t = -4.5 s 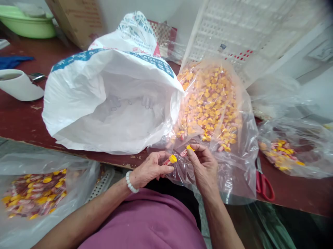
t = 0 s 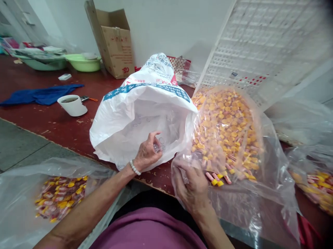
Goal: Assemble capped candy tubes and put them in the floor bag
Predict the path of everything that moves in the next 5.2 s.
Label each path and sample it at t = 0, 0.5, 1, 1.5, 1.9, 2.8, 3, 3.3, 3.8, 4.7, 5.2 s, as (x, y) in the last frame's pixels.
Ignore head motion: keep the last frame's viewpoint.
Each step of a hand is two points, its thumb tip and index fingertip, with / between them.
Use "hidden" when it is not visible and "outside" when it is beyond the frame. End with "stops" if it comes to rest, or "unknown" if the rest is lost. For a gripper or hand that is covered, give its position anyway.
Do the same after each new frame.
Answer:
bunch of clear candy tubes: (157, 146) (155, 150) (152, 151) (161, 179) (173, 184) (183, 187) (182, 188) (183, 184) (188, 192) (183, 181) (191, 198)
left hand: (159, 151)/(159, 135) (163, 144)/(157, 139) (158, 145)/(153, 139) (169, 188)/(175, 174) (178, 195)/(181, 185) (185, 200)/(185, 189) (188, 196)/(184, 187) (185, 195)/(184, 183) (188, 197)/(188, 191) (185, 192)/(184, 180) (186, 199)/(192, 195)
right hand: (181, 170)/(178, 166) (158, 165)/(159, 160) (163, 169)/(159, 167) (173, 186)/(171, 178) (201, 176)/(198, 169) (176, 201)/(183, 183) (176, 203)/(186, 180) (213, 180)/(215, 177) (203, 202)/(195, 183) (218, 177)/(219, 175) (208, 195)/(201, 183)

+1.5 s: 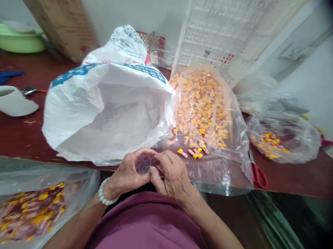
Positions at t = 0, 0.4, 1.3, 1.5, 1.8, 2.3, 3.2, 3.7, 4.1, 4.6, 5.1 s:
bunch of clear candy tubes: (144, 165) (158, 166) (168, 166) (167, 167) (168, 163) (173, 169) (168, 161) (176, 173) (175, 169) (172, 169) (162, 168)
left hand: (154, 170)/(158, 157) (163, 174)/(165, 165) (171, 177)/(169, 167) (173, 173)/(169, 166) (171, 173)/(169, 163) (174, 173)/(173, 168) (171, 170)/(169, 161) (172, 175)/(177, 171) (175, 181)/(178, 172) (174, 185)/(180, 170) (167, 183)/(170, 174)
right hand: (156, 168)/(155, 161) (184, 154)/(181, 148) (163, 180)/(167, 163) (163, 182)/(170, 160) (195, 154)/(196, 151) (186, 174)/(176, 160) (198, 151)/(199, 149) (190, 167)/(183, 159) (185, 175)/(182, 157) (170, 180)/(171, 166) (161, 182)/(163, 161)

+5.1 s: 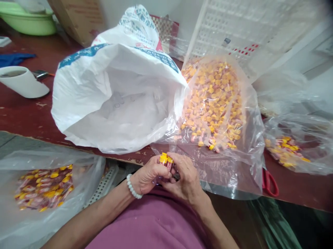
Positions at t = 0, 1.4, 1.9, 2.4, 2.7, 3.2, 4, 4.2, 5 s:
bunch of clear candy tubes: (165, 163) (13, 182) hidden hidden hidden hidden hidden hidden hidden
yellow-capped candy tube: hidden hidden hidden hidden hidden hidden (206, 153) (188, 158) (162, 159)
left hand: (170, 178)/(174, 169) (46, 178)/(44, 178) (30, 165)/(24, 166) (125, 93)/(119, 89) (129, 101)/(123, 96) (134, 122)/(138, 110) (133, 120)/(134, 112) (151, 153)/(158, 143) (155, 145)/(158, 164)

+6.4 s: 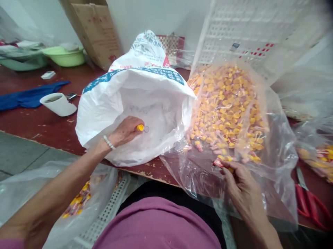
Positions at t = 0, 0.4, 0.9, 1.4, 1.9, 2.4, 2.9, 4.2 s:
yellow-capped candy tube: (139, 128) (159, 163) (161, 161) (169, 165) (168, 169) (126, 118) (130, 129) (154, 167)
yellow-capped candy tube: (223, 165) (176, 165) (173, 163) (178, 168) (161, 152) (148, 139) (138, 129) (161, 170)
yellow-capped candy tube: hidden hidden hidden hidden hidden (217, 162) (218, 164) (171, 170)
left hand: (142, 131)/(145, 129) (170, 173)/(172, 168) (176, 171)/(176, 174) (184, 174)/(184, 176) (185, 186)/(187, 176) (130, 123)/(130, 120) (145, 136)/(142, 130) (173, 183)/(169, 178)
right hand: (223, 169)/(219, 162) (179, 167)/(179, 156) (168, 182)/(177, 158) (167, 182)/(176, 159) (162, 189)/(167, 164) (218, 165)/(217, 158) (214, 166)/(214, 160) (158, 196)/(171, 158)

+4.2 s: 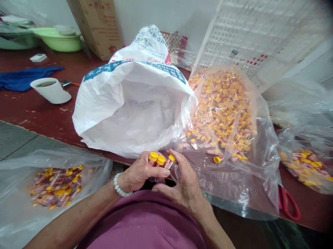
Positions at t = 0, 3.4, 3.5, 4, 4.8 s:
bunch of clear candy tubes: hidden hidden hidden (144, 120) (157, 166)
left hand: (171, 174)/(167, 170) (155, 98)/(152, 99) (154, 102)/(151, 104) (147, 123)/(147, 120) (159, 174)/(164, 170)
right hand: (155, 187)/(170, 152) (196, 149)/(196, 141) (196, 149)/(196, 141) (201, 151)/(196, 146) (167, 172)/(167, 154)

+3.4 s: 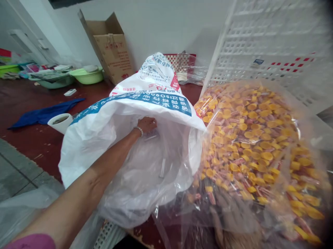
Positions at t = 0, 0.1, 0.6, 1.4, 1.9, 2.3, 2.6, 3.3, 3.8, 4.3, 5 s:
bunch of clear candy tubes: hidden hidden (141, 159) outside outside outside outside outside outside outside outside
left hand: (158, 126)/(156, 125) (157, 130)/(154, 132) (144, 164)/(146, 158) outside outside outside outside outside outside outside outside
right hand: (214, 207)/(213, 193) (215, 209)/(213, 194) (223, 218)/(214, 206) outside outside (231, 240)/(223, 223) (230, 246)/(223, 231) outside (242, 230)/(240, 220) outside outside

